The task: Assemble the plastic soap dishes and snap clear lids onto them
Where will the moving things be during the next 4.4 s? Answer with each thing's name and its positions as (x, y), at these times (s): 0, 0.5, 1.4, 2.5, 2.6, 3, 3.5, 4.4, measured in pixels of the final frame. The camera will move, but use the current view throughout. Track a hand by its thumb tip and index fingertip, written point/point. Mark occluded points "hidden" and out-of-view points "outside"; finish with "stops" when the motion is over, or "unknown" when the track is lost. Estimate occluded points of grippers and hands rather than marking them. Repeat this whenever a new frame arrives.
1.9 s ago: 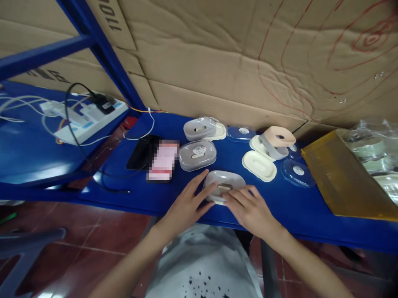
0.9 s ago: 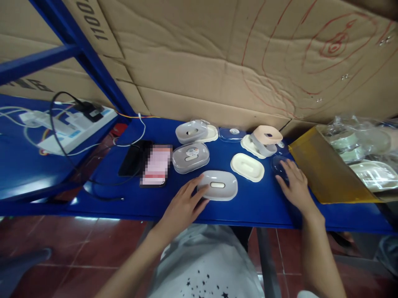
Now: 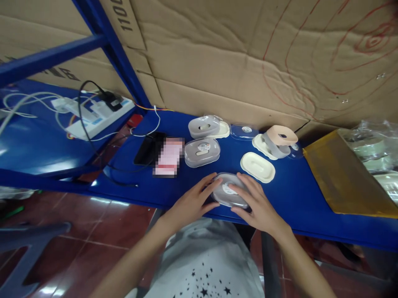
gray slotted soap tray: (230, 192) (228, 191) (230, 152) stops
clear lid with sticker: (230, 189) (228, 188) (230, 149) stops
gray slotted soap tray: (275, 147) (275, 147) (276, 149) (239, 186) (239, 186) (239, 185) (240, 189) (244, 190)
cream soap dish base: (257, 167) (257, 167) (269, 173) hidden hidden hidden hidden hidden
clear lid with sticker: (295, 149) (295, 149) (295, 149) (295, 149) (294, 144) (292, 162) (242, 187) (251, 189)
peach slotted soap tray: (282, 135) (282, 135) (282, 135) (273, 140) stops
left hand: (219, 205)/(222, 180) (218, 202)/(224, 184) (244, 186)/(260, 179) (227, 200)/(232, 187) (226, 198)/(230, 187) (226, 198)/(230, 188) (225, 201)/(230, 177) (229, 202)/(236, 182)
right hand: (234, 208)/(229, 187) (241, 199)/(241, 174) (277, 160)/(278, 154) (275, 159)/(272, 149) (285, 151)/(281, 141) (287, 169)/(300, 166) (244, 202)/(243, 179) (258, 206)/(261, 183)

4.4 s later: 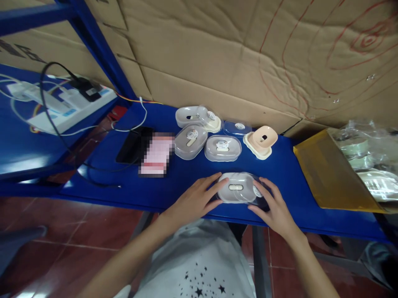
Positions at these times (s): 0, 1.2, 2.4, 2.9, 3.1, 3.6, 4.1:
gray slotted soap tray: (236, 188) (293, 166) stops
clear lid with sticker: (244, 187) (295, 163) stops
peach slotted soap tray: (264, 137) (267, 139) (264, 142) (235, 185) (233, 189) (230, 191) (230, 191)
cream soap dish base: (257, 148) (254, 143) (236, 192) (232, 201) hidden hidden hidden
clear lid with sticker: (238, 128) (238, 128) (238, 128) (238, 128) (238, 128) (237, 130) (257, 163)
left hand: (221, 202)/(229, 181) (218, 199)/(226, 182) (220, 205)/(221, 196) (221, 204)/(228, 184) (220, 202)/(227, 190) (220, 204)/(221, 195) (217, 203)/(225, 182)
right hand: (251, 204)/(254, 181) (256, 150)/(258, 143) (257, 151)/(261, 145) (246, 207)/(236, 196) (245, 210)/(235, 198) (247, 147)/(243, 132) (256, 176)/(259, 161)

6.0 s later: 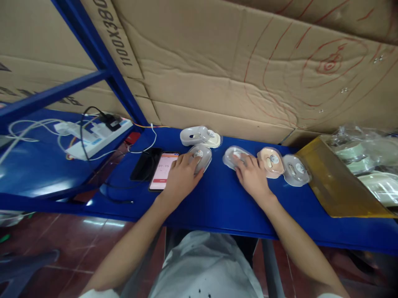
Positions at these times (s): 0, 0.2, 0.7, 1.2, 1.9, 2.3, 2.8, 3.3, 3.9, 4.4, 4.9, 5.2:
gray slotted soap tray: (236, 159) (246, 152) (253, 148) stops
clear lid with sticker: (236, 156) (246, 150) (253, 144) stops
gray slotted soap tray: (200, 158) (211, 161) (231, 156) (233, 148) (233, 145) stops
clear lid with sticker: (200, 154) (211, 157) (232, 152) (233, 144) stops
gray slotted soap tray: (192, 136) (192, 136) (189, 134) (185, 137) (188, 144) (190, 143) (188, 139) (191, 138) (212, 162) (208, 160) (205, 162) (204, 162)
cream soap dish base: (213, 140) (213, 140) (213, 140) (213, 140) (213, 140) (213, 140) (210, 139) (209, 150) (209, 150) (223, 189) (223, 191) (207, 196)
clear lid with sticker: (208, 134) (208, 134) (208, 134) (207, 136) (207, 140) (208, 139) (207, 136) (202, 135) (244, 141) stops
left hand: (197, 162)/(198, 152) (214, 173)/(213, 161) (204, 145)/(211, 130) (200, 146)/(205, 138) (197, 154)/(204, 131) (200, 151)/(207, 128) (198, 149)/(204, 123) (198, 147)/(207, 125) (218, 176)/(231, 154) (205, 171)/(216, 149) (223, 213)/(228, 198) (207, 210)/(212, 197)
right hand: (227, 170)/(220, 159) (245, 161)/(245, 148) (238, 165)/(232, 159) (227, 168)/(224, 157) (227, 168)/(224, 155) (227, 169)/(224, 155) (209, 144)/(206, 137) (208, 144)/(201, 127) (242, 153)/(239, 141) (229, 210)/(221, 197) (242, 196)/(233, 185) (214, 174)/(209, 167)

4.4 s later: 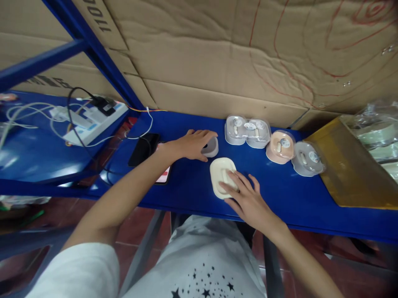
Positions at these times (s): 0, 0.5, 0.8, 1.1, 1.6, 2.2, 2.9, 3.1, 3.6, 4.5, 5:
gray slotted soap tray: (207, 147) (203, 149) (203, 150) (215, 156) (214, 180) (216, 181) (219, 177) (218, 177) (221, 179) (221, 180) (218, 186)
cream soap dish base: (224, 177) (223, 179) (207, 184) (210, 183) (217, 193) hidden hidden hidden hidden hidden hidden
clear lid with sticker: (250, 127) (250, 127) (250, 127) (250, 127) (250, 127) (245, 126) (219, 169) (220, 170) (220, 176) (219, 177) (216, 184)
left hand: (205, 159)/(216, 136) (222, 202)/(228, 187) (206, 199)/(210, 187) (200, 195)/(199, 174) (206, 193)/(209, 180) (207, 193)/(211, 182) (211, 189)/(204, 163) (211, 189)/(205, 162) (211, 191)/(213, 172) (219, 193)/(221, 164) (218, 203)/(226, 173)
right hand: (228, 199)/(220, 186) (243, 186)/(233, 174) (214, 162)/(209, 155) (227, 175)/(222, 164) (229, 198)/(217, 186) (248, 135)/(242, 125) (233, 180)/(227, 169) (236, 185)/(228, 175) (229, 198)/(226, 186) (228, 196)/(228, 175) (228, 203)/(224, 182)

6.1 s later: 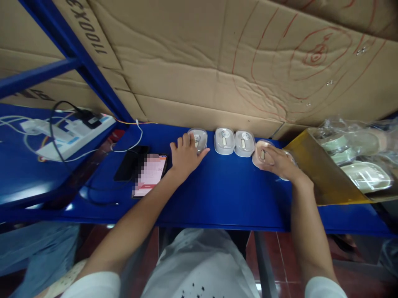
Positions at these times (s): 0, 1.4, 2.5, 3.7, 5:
gray slotted soap tray: (244, 144) (242, 148) (245, 146) (247, 140) (217, 139)
gray slotted soap tray: (287, 164) (287, 164) (287, 164) (287, 164) (260, 169)
clear lid with sticker: (289, 159) (289, 159) (289, 159) (289, 159) (262, 157)
peach slotted soap tray: (264, 156) (266, 168) (266, 168) (266, 168) (239, 172)
gray slotted soap tray: (225, 142) (225, 142) (225, 142) (211, 133) (196, 138)
gray slotted soap tray: (197, 142) (199, 143) (192, 142) (180, 139) (180, 139)
cream soap dish base: hidden hidden (206, 145) hidden (192, 154)
clear lid with sticker: (197, 137) (166, 134) stops
left hand: (208, 148)/(194, 133) (205, 151)/(204, 150) (212, 157)/(214, 153) (208, 139)/(208, 130) (247, 193)/(247, 177)
right hand: (261, 164)/(262, 148) (240, 148)/(237, 134) (237, 158)/(235, 148) (249, 141)/(248, 131) (266, 166)/(267, 156)

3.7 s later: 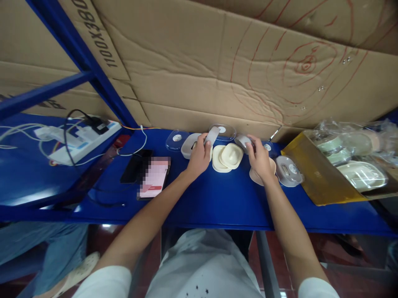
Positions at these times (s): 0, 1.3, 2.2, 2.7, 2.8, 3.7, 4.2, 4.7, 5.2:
gray slotted soap tray: (244, 142) (216, 142) stops
gray slotted soap tray: (289, 172) (258, 170) (259, 164) (260, 148) stops
cream soap dish base: hidden hidden (247, 178) (247, 178) (247, 178) (247, 178) (247, 178) (247, 178) (243, 166)
clear lid with sticker: (290, 170) (258, 157) (263, 162) stops
peach slotted soap tray: (262, 171) (239, 174) (237, 159) (235, 150) (234, 150) (229, 152) stops
cream soap dish base: hidden hidden (233, 198) (233, 198) (233, 198) (235, 183) (234, 180) (226, 194) (219, 198)
gray slotted soap tray: (211, 137) (197, 142) (197, 142) (197, 142) (197, 142) (198, 142) (204, 177) (197, 179) (195, 177)
left hand: (208, 142)/(208, 134) (247, 193)/(246, 179) (236, 165)/(241, 159) (235, 166)/(241, 161) (233, 166)/(241, 162) (193, 146)/(199, 135) (195, 199)/(208, 197) (207, 203)/(206, 185) (217, 220)/(214, 215)
right hand: (248, 144)/(246, 135) (265, 168)/(265, 158) (267, 174)/(265, 168) (265, 156)/(263, 151) (267, 157)/(262, 151) (243, 187)/(236, 179) (230, 204)/(224, 190) (241, 200)/(237, 187) (234, 174)/(238, 161)

